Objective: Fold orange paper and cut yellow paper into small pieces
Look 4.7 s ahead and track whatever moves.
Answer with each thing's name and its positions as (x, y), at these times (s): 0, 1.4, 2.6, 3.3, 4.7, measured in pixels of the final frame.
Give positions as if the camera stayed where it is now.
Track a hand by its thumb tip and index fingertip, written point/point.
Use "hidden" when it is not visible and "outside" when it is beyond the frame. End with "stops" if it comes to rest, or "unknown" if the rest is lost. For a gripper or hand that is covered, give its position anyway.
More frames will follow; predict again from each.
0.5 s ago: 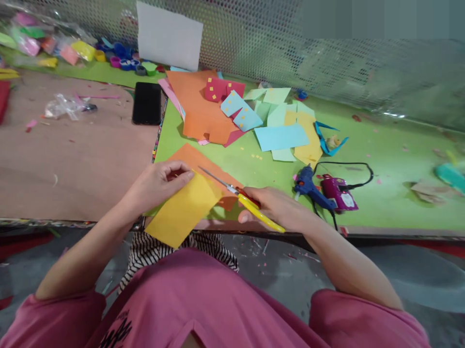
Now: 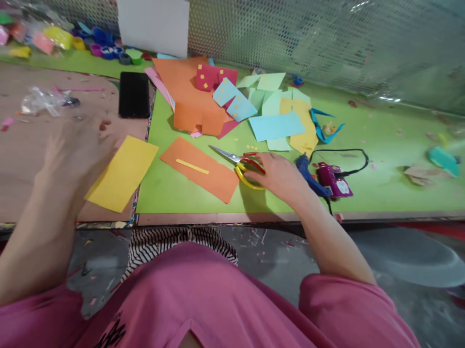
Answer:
scissors with red and yellow handles: (240, 163) (258, 164) stops
narrow yellow paper strip: (193, 166) (209, 160) (206, 151) (205, 150) (204, 158)
right hand: (247, 170)/(249, 159) (211, 149)/(202, 142) (198, 157)/(204, 159) (199, 154)/(209, 156) (203, 152)/(209, 158)

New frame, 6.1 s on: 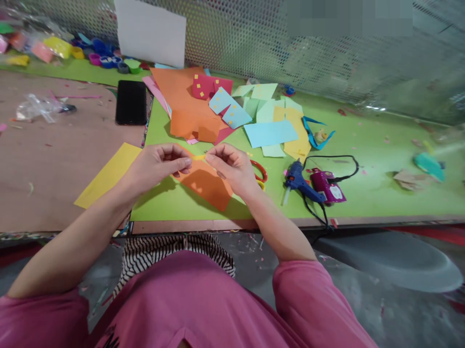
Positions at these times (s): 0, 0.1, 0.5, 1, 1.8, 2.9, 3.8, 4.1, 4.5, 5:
narrow yellow paper strip: (199, 157) (198, 157) (198, 153) (191, 156) (195, 161) (197, 167) (197, 168) (198, 163) stops
left hand: (193, 161)/(190, 162) (192, 159)/(188, 161) (198, 154)/(191, 162) (196, 159)/(188, 162) (199, 169)/(191, 164) (198, 174)/(193, 174) (197, 172)/(192, 171) (199, 169)/(194, 171) (196, 168)/(192, 171) (199, 163)/(194, 165)
right hand: (203, 155)/(209, 160) (204, 155)/(210, 160) (206, 159)/(203, 163) (199, 168)/(197, 170) (196, 169)/(199, 171) (193, 170)/(200, 169) (196, 167)/(199, 167) (198, 164)/(201, 164) (199, 165)/(203, 167) (198, 166)/(201, 163)

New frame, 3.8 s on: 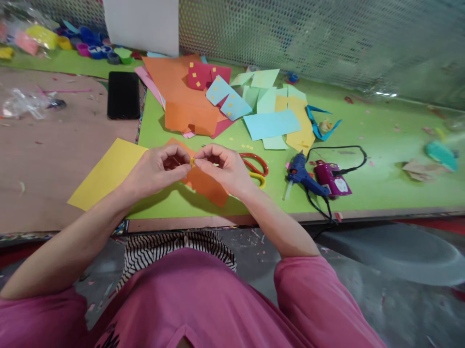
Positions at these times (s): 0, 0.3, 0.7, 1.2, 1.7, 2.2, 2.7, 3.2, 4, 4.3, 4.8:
left hand: (193, 168)/(189, 166) (195, 164)/(191, 166) (192, 162)/(189, 166) (194, 157)/(189, 160) (193, 158)/(189, 160) (192, 157)/(188, 161) (192, 155)/(188, 160) (196, 155)/(188, 161) (193, 157)/(183, 156) (194, 155)/(185, 154) (196, 164)/(187, 162)

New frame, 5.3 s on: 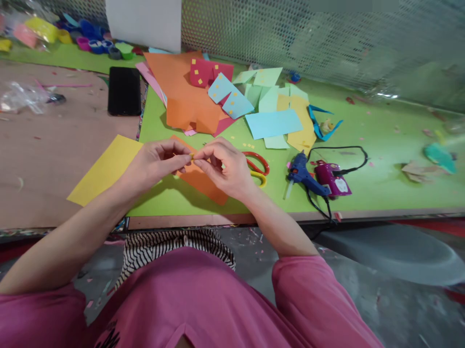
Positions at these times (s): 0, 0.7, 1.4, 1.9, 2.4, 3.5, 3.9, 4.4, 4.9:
scissors with red and yellow handles: (253, 168) (253, 168) (253, 168) (253, 168) (253, 168) (238, 161) (236, 160) (225, 181) (210, 176)
narrow yellow paper strip: (192, 157) (193, 160) (192, 162) (194, 157) (193, 156) (185, 143) (186, 146) (177, 136) (171, 134)
left hand: (193, 158)/(192, 159) (190, 161)/(190, 162) (190, 162)/(188, 165) (194, 159)/(190, 164) (191, 158)/(189, 161) (187, 148)/(181, 150) (189, 152)/(179, 152) (177, 143)/(170, 141) (171, 141)/(161, 143)

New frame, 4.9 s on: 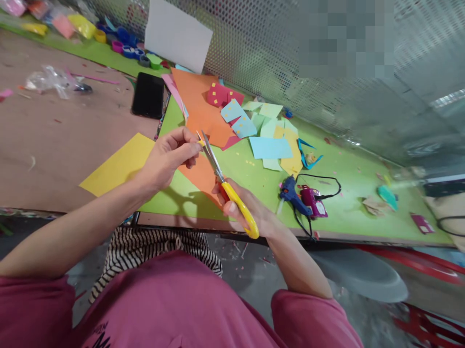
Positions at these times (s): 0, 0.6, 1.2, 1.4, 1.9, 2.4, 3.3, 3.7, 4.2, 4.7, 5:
scissors with red and yellow handles: (225, 184) (223, 182) (223, 182) (223, 182) (222, 182) (229, 179) (232, 159) (239, 156) (232, 163) (254, 208) (247, 204)
narrow yellow paper strip: (202, 143) (205, 148) (204, 149) (205, 149) (205, 150) (205, 150) (215, 173) (217, 166) (212, 157) (210, 154) (210, 161)
left hand: (201, 149)/(191, 148) (206, 152)/(196, 152) (207, 152)/(196, 154) (207, 153)/(196, 153) (208, 153)/(197, 155) (208, 154)/(197, 154) (214, 176)/(210, 174) (224, 170)/(210, 167) (219, 161)/(205, 159) (213, 156)/(208, 150) (217, 161)/(214, 149)
right hand: (225, 205)/(222, 202) (223, 202)/(216, 198) (218, 199)/(214, 197) (220, 199)/(213, 197) (223, 199)/(216, 199) (214, 196)/(227, 195) (210, 177)/(228, 170) (215, 169)/(232, 167) (210, 184)/(228, 176) (280, 232)/(237, 226) (259, 224)/(231, 216)

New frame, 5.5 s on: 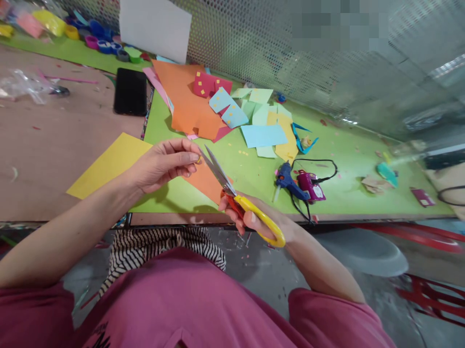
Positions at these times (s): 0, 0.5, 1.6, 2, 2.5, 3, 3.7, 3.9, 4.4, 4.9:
scissors with red and yellow handles: (235, 195) (250, 187) (241, 214) (241, 212) (241, 214) (240, 213) (242, 213) stops
left hand: (203, 160)/(196, 153) (206, 207)/(209, 203) (202, 162)/(196, 156) (204, 165)/(200, 157) (208, 175)/(200, 160) (210, 173)/(201, 159) (211, 173)/(200, 160) (211, 174)/(201, 160) stops
right hand: (245, 217)/(220, 211) (280, 191)/(234, 209) (267, 232)/(225, 236) (271, 231)/(223, 235) (270, 231)/(224, 236) (268, 230)/(225, 235) (271, 225)/(228, 239) (271, 226)/(227, 240) (272, 220)/(228, 240) (272, 216)/(237, 243)

